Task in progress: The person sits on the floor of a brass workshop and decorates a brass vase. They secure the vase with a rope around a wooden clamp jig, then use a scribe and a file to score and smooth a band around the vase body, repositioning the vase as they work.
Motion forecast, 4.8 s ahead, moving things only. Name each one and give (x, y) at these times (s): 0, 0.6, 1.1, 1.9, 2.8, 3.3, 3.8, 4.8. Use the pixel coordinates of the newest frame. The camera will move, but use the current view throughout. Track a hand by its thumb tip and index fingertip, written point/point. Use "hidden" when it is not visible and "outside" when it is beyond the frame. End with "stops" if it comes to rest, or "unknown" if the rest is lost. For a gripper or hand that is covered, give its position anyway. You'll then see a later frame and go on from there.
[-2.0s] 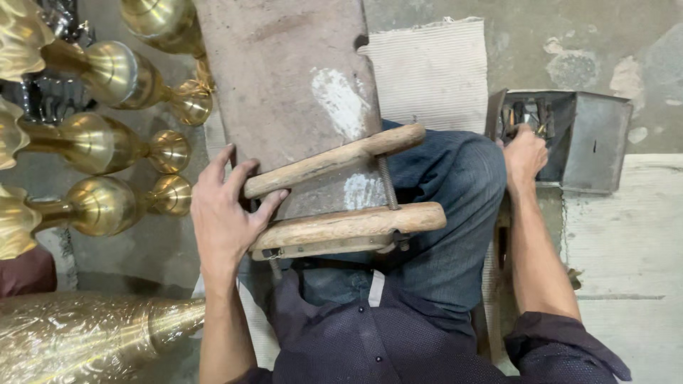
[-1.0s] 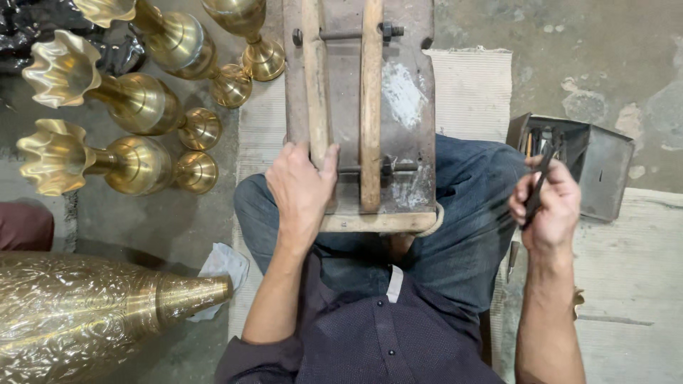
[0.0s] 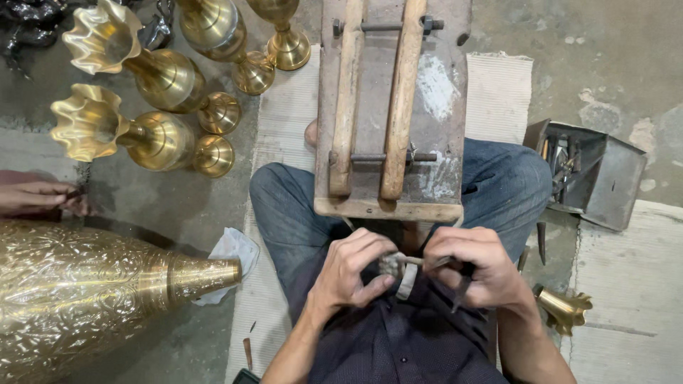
plain brass vase with fluted rim: (166, 80) (166, 80) (166, 80) (166, 80) (166, 80) (163, 61) (203, 71) (357, 70)
wooden clamp jig with two bolted rails: (374, 98) (374, 98) (374, 98) (374, 98) (374, 98) (374, 98) (374, 98) (393, 133)
knotted rope loop: (397, 262) (423, 124) (443, 69) stops
dark metal divider compass: (462, 286) (568, 114) (509, 107) (486, 172) (487, 168) (484, 165) (472, 160) (419, 161)
left hand: (390, 276)/(381, 249) (305, 126)/(295, 127) (276, 135)/(257, 115) (220, 126)/(203, 122) (209, 146)/(204, 159) (168, 34)/(105, 50) (196, 57)/(151, 54) outside
right hand: (438, 269)/(432, 261) (528, 118)/(539, 120) (492, 110)/(503, 99) (478, 168)/(488, 161) (473, 162)/(479, 157) (473, 160)/(479, 155) (465, 153)/(473, 148) (384, 173)/(421, 161)

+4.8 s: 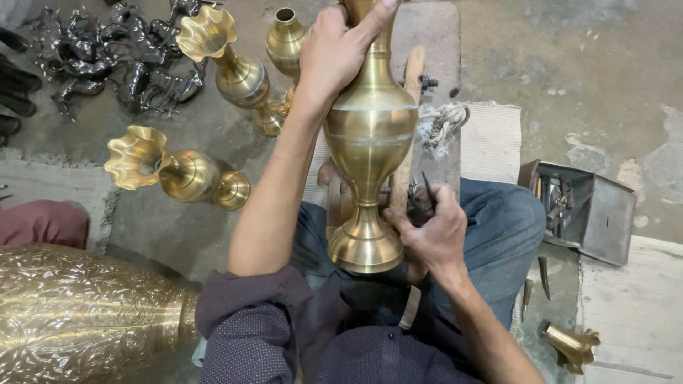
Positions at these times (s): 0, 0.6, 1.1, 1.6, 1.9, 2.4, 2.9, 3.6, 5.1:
plain brass vase with fluted rim: (370, 126) (392, 133) (400, 176) (400, 180) (401, 176) stops
wooden clamp jig with two bolted rails: (401, 176) (423, 196) (360, 133) stops
knotted rope loop: (441, 122) (441, 122) (441, 122) (441, 122) (442, 116) (452, 89) (449, 59) (375, 90) (461, 226)
dark metal divider compass: (424, 201) (445, 193) (452, 253) (467, 231) (463, 110) (464, 83) (474, 60) (392, 86) (482, 219)
left hand: (392, 4)/(354, 36) (397, 9)/(370, 33) (400, 95)/(371, 98) (409, 238)/(348, 184) (420, 227)/(350, 178) (418, 226)/(351, 173) (419, 225)/(352, 174) (420, 226)/(351, 175) (419, 231)/(350, 182)
right hand: (393, 210)/(426, 200) (415, 202)/(443, 194) (413, 259)/(438, 241) (434, 230)/(447, 232) (438, 132)/(454, 111) (442, 83)/(454, 73) (430, 55)/(434, 42) (375, 121)/(350, 71) (469, 246)/(460, 218)

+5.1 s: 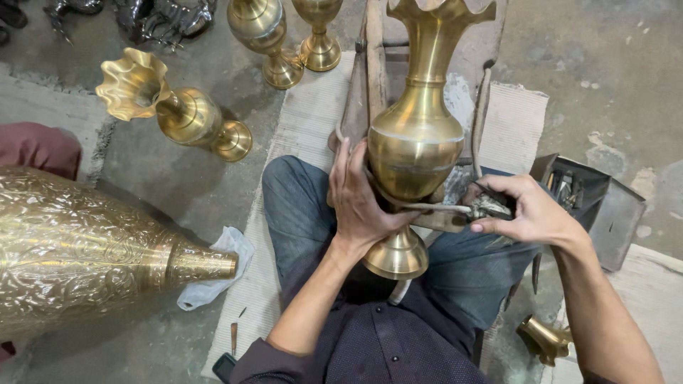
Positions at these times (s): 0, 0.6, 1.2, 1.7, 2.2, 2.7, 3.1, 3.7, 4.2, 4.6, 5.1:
plain brass vase with fluted rim: (415, 143) (422, 143) (422, 137) (413, 128) (415, 133) (413, 137) (412, 139) stops
knotted rope loop: (470, 209) (491, 181) (482, 189) (478, 176) (478, 175) (479, 176) (335, 139) stops
dark metal divider compass: (491, 205) (513, 166) hidden hidden hidden hidden (542, 123) (473, 165) (474, 161) stops
left hand: (424, 208)/(361, 145) (425, 211)/(367, 146) (424, 210)/(375, 136) (426, 213)/(369, 133) (424, 216)/(368, 134) (422, 215)/(368, 134) (421, 214)/(367, 135) (416, 210)/(367, 135) (418, 210)/(366, 135) (416, 210)/(367, 134) (420, 212)/(371, 136)
right hand: (473, 231)/(468, 201) (510, 179)/(515, 154) (452, 153)/(444, 135) (425, 111)/(420, 93) (412, 108)/(408, 90) (445, 90)/(447, 69) (531, 137)/(540, 109) (426, 190)/(458, 148) (427, 186)/(463, 144) stops

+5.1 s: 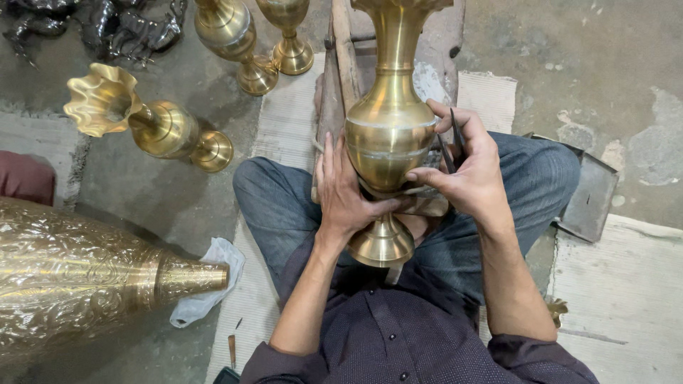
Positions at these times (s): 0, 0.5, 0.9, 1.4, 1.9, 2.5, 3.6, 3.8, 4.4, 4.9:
knotted rope loop: (397, 193) (397, 193) (397, 193) (397, 193) (414, 204) (424, 172) (415, 167) (429, 198) (446, 197) (442, 185)
dark metal divider compass: (451, 144) (452, 150) (473, 152) (530, 183) (470, 191) (467, 95) (493, 195) hidden hidden hidden
left hand: (404, 202)/(350, 132) (403, 206)/(347, 129) (398, 200)/(347, 131) (397, 199)/(344, 142) (393, 214)/(350, 199) (402, 201)/(385, 204) (205, 163)/(245, 164) (361, 188)/(353, 173) (435, 246)/(410, 239) (429, 217)/(390, 238)
right hand: (410, 174)/(439, 129) (409, 181)/(434, 126) (433, 169)/(462, 139) (489, 189)/(513, 171) (450, 202)/(454, 187) (452, 74)/(458, 76) (449, 190)/(462, 188) (429, 213)/(442, 203) (444, 216)/(469, 196) (425, 233)/(443, 218)

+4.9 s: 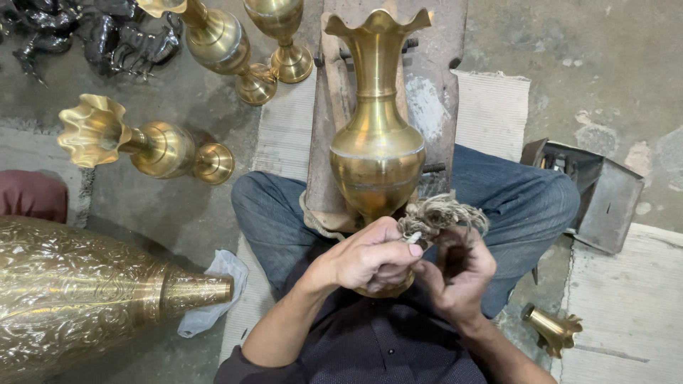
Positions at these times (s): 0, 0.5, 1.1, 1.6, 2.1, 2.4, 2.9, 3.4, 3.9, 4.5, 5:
knotted rope loop: (435, 217) (408, 222) (412, 253) (426, 235) (452, 239) (406, 236) (415, 251) (405, 230) (397, 226) (400, 227) (404, 232)
dark metal divider compass: hidden hidden (468, 235) (483, 237) (496, 239) hidden hidden hidden (467, 195) (466, 169) (463, 175)
left hand: (420, 251)/(380, 271) (414, 254)/(398, 262) (407, 235)/(404, 233) (409, 241)/(406, 241) (375, 234)/(360, 234) (399, 241)/(384, 238) (407, 245)/(392, 241) (368, 221)/(347, 223) (298, 173)/(300, 163) (319, 105)/(325, 86) (321, 119)/(327, 118)
right hand: (422, 260)/(441, 241) (424, 249)/(426, 213) (439, 255)/(428, 213) (415, 257)/(433, 212) (498, 243)/(467, 214) (457, 259)/(455, 214) (397, 267)/(413, 243) (442, 239)/(440, 225) (456, 196)/(455, 181) (441, 171)/(454, 158) (439, 189)/(435, 161)

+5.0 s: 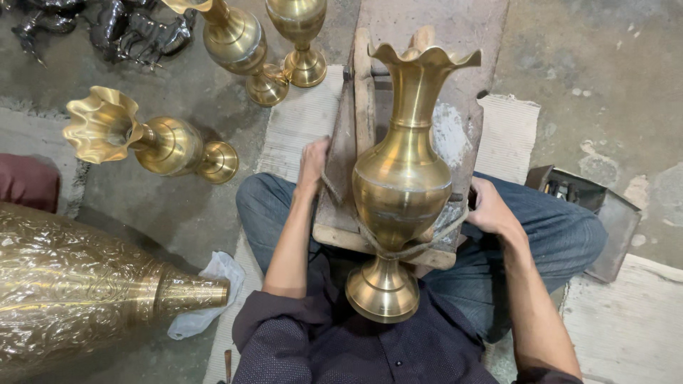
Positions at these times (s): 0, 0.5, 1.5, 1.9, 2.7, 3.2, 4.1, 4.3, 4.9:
knotted rope loop: (411, 252) (407, 248) (439, 242) (439, 242) (439, 242) (439, 242) (439, 242) (439, 242) hidden
dark metal divider compass: (472, 198) (595, 319) hidden hidden hidden hidden hidden hidden hidden
wooden-handled scribe: hidden hidden hidden (536, 287) (554, 292) (515, 232) (480, 171) (478, 172) (479, 178)
left hand: (335, 131)/(340, 129) (318, 180)/(321, 157) (374, 230)/(345, 177) (390, 245)/(347, 157) (387, 242)/(344, 158) (418, 239)/(361, 149) (420, 247)/(362, 157) stops
right hand: (446, 209)/(445, 182) (611, 255)/(626, 252) (525, 261)/(510, 253) (538, 285)/(547, 285) (561, 279)/(581, 262) (504, 248)/(541, 200) (435, 176)/(452, 150) (442, 183)/(453, 163) (437, 178)/(455, 158)

